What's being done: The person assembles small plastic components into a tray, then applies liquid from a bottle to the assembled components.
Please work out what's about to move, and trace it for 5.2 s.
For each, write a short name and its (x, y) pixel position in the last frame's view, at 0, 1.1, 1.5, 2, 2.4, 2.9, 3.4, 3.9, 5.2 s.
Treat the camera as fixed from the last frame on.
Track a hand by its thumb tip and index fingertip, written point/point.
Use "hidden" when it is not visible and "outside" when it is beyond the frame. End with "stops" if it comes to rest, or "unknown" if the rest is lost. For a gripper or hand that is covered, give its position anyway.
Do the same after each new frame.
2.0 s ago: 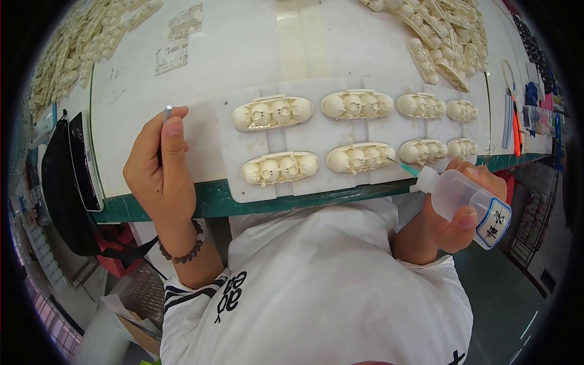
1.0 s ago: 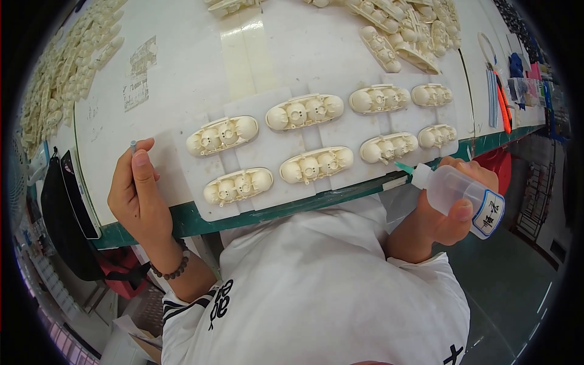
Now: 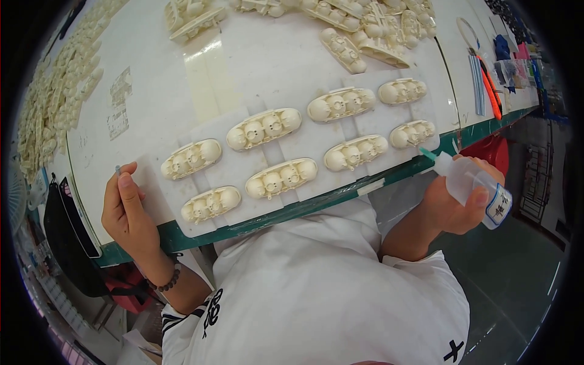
clear glue bottle with green nozzle: (474, 186) (482, 182) (491, 178) (491, 69) (483, 65) (471, 60) stops
stick of small silver magnets: (119, 171) (116, 172) (117, 170) (127, 157) (150, 93) (138, 98) (134, 95) (152, 101) (141, 111)
left hand: (122, 174)/(131, 165) (120, 175)/(131, 168) (120, 174)/(131, 167) (125, 163)/(131, 151) (145, 107)/(150, 85) (135, 116)/(152, 111) (127, 113)/(157, 109) (143, 119)/(162, 108) (141, 138)/(146, 108)
right hand: (483, 191)/(479, 157) (485, 183)/(486, 162) (500, 198)/(500, 160) (482, 70)/(507, 68) (462, 45)/(492, 35) (159, 100)/(137, 93) (213, 128)/(184, 114) (201, 105)/(152, 100) (259, 134)/(207, 114)

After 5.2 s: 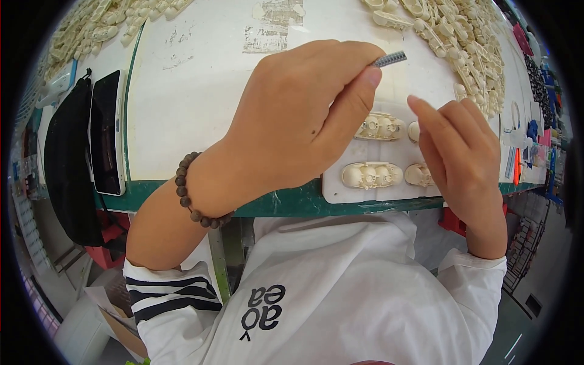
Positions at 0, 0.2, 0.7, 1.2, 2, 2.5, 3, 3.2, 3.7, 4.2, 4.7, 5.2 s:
stick of small silver magnets: (389, 59) (403, 94) (421, 133) (432, 221) (430, 220) (429, 220) (430, 219) (425, 211) (419, 210) (423, 209) (443, 215) (439, 216)
left hand: (375, 79)/(383, 59) (381, 104)/(393, 82) (396, 152)/(413, 121) (408, 216)/(421, 201) (411, 219)/(418, 202) (411, 218)/(415, 202) (411, 218)/(416, 201) (412, 215)/(414, 195) (401, 209)/(406, 193) (410, 211)/(416, 192) (431, 217)/(441, 201) (426, 218)/(433, 205)
right hand: (426, 136)/(415, 103) (423, 102)/(412, 71) (440, 141)/(440, 120) (460, 159)/(467, 145) (453, 181)/(450, 159) (431, 158)/(432, 139) (444, 212)/(442, 193) (435, 209)/(437, 194) (462, 167)/(469, 148) (460, 186)/(465, 156) (449, 226)/(457, 200) (476, 168)/(484, 151)

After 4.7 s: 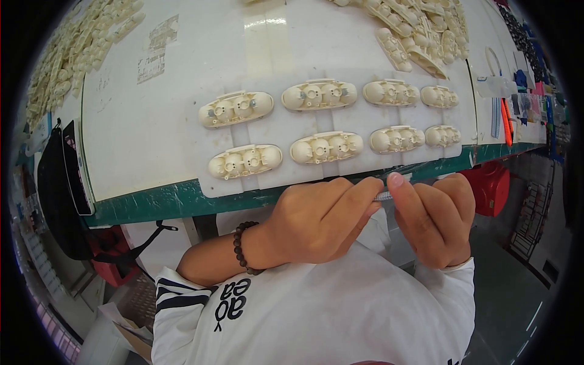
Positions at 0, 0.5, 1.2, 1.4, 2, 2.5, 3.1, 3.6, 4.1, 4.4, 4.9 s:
stick of small silver magnets: (382, 196) (378, 198) (380, 189) (379, 188) (381, 190) (376, 190) (371, 185) (370, 186) (367, 185) stops
left hand: (369, 201)/(373, 178) (363, 203)/(364, 185) (361, 197)/(364, 180) (360, 195)/(363, 178) (367, 200)/(365, 177) (365, 199)/(365, 176) (359, 190)/(364, 176) (360, 193)/(362, 172) (359, 191)/(362, 171) stops
right hand: (403, 209)/(396, 175) (428, 127)/(428, 100) (419, 99)/(410, 77) (404, 94)/(388, 67) (397, 91)/(382, 70) (396, 188)/(388, 161) (428, 121)/(430, 99) (396, 188)/(386, 155) (422, 144)/(427, 123) (449, 107)/(448, 88) (385, 191)/(377, 159)

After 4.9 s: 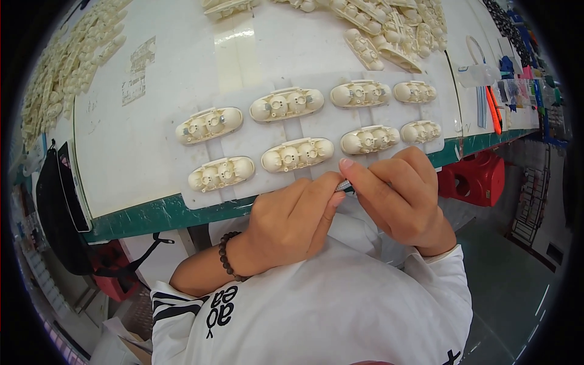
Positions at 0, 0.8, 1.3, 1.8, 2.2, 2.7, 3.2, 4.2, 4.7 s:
stick of small silver magnets: (343, 185) (341, 184) (338, 201) (238, 222) (235, 225) (258, 211) (265, 199) (269, 199) hidden
left hand: (335, 192)/(334, 172) (336, 192)/(338, 174) (326, 200)/(329, 184) (237, 224)/(232, 209) (235, 227)/(229, 212) (254, 215)/(249, 198) (261, 210)/(255, 188) (265, 209)/(259, 186) (265, 208)/(266, 189)
right hand: (364, 192)/(350, 162) (443, 103)/(443, 86) (371, 191)/(361, 164) (261, 209)/(228, 194) (264, 182)/(220, 156) (293, 221)/(253, 193) (293, 194)/(257, 171) (301, 191)/(268, 161) (313, 186)/(270, 157)

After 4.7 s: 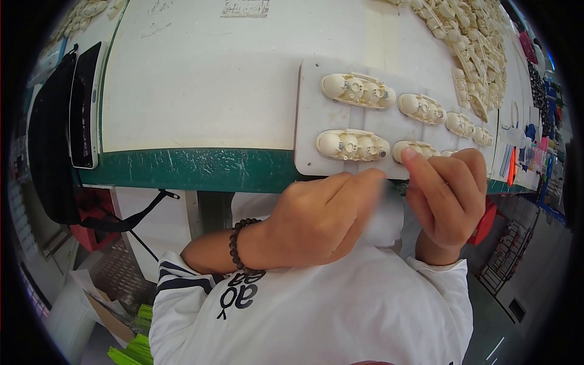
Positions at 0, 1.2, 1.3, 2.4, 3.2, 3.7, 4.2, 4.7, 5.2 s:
stick of small silver magnets: hidden (412, 204) (417, 201) (414, 194) (414, 195) (414, 195) (436, 204) stops
left hand: (370, 192)/(376, 174) (409, 211)/(410, 196) (407, 214)/(405, 200) (406, 207)/(401, 200) (405, 207)/(401, 198) (406, 207)/(402, 199) (426, 209)/(426, 201) (428, 208)/(425, 200) (426, 213)/(420, 203)
right hand: (408, 184)/(406, 148) (414, 200)/(423, 183) (421, 193)/(429, 180) (425, 193)/(429, 175) (439, 172)/(451, 152) (422, 194)/(431, 177) (433, 199)/(451, 188) (447, 170)/(456, 153) (451, 192)/(463, 178)

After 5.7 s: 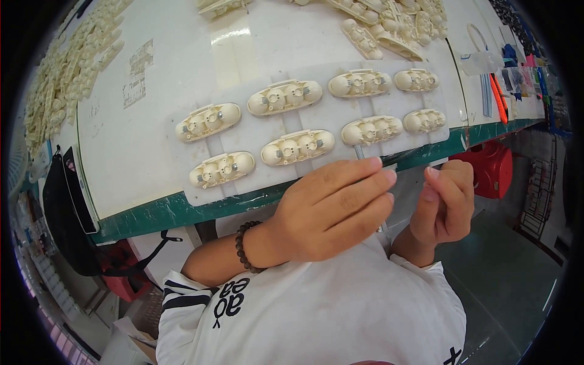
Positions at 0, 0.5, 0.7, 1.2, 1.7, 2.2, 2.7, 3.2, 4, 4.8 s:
stick of small silver magnets: (360, 155) (363, 186) (363, 197) (364, 185) (368, 196) (372, 198) (371, 181) (371, 186) (370, 187) (363, 186)
left hand: (371, 205)/(384, 198) (363, 229)/(378, 223) (352, 195)/(361, 176) (355, 190)/(356, 168) (359, 201)/(357, 181) (357, 200)/(355, 184) (355, 183)/(349, 170) (356, 188)/(351, 174) (357, 187)/(356, 171) (352, 191)/(353, 173)
right hand: (419, 181)/(428, 169) (397, 200)/(406, 190) (368, 198)/(367, 183) (369, 188)/(369, 166) (377, 149)/(373, 132) (381, 154)/(372, 138) (387, 147)/(376, 123) (391, 164)/(386, 145) (375, 182)/(371, 166) (408, 140)/(412, 121)

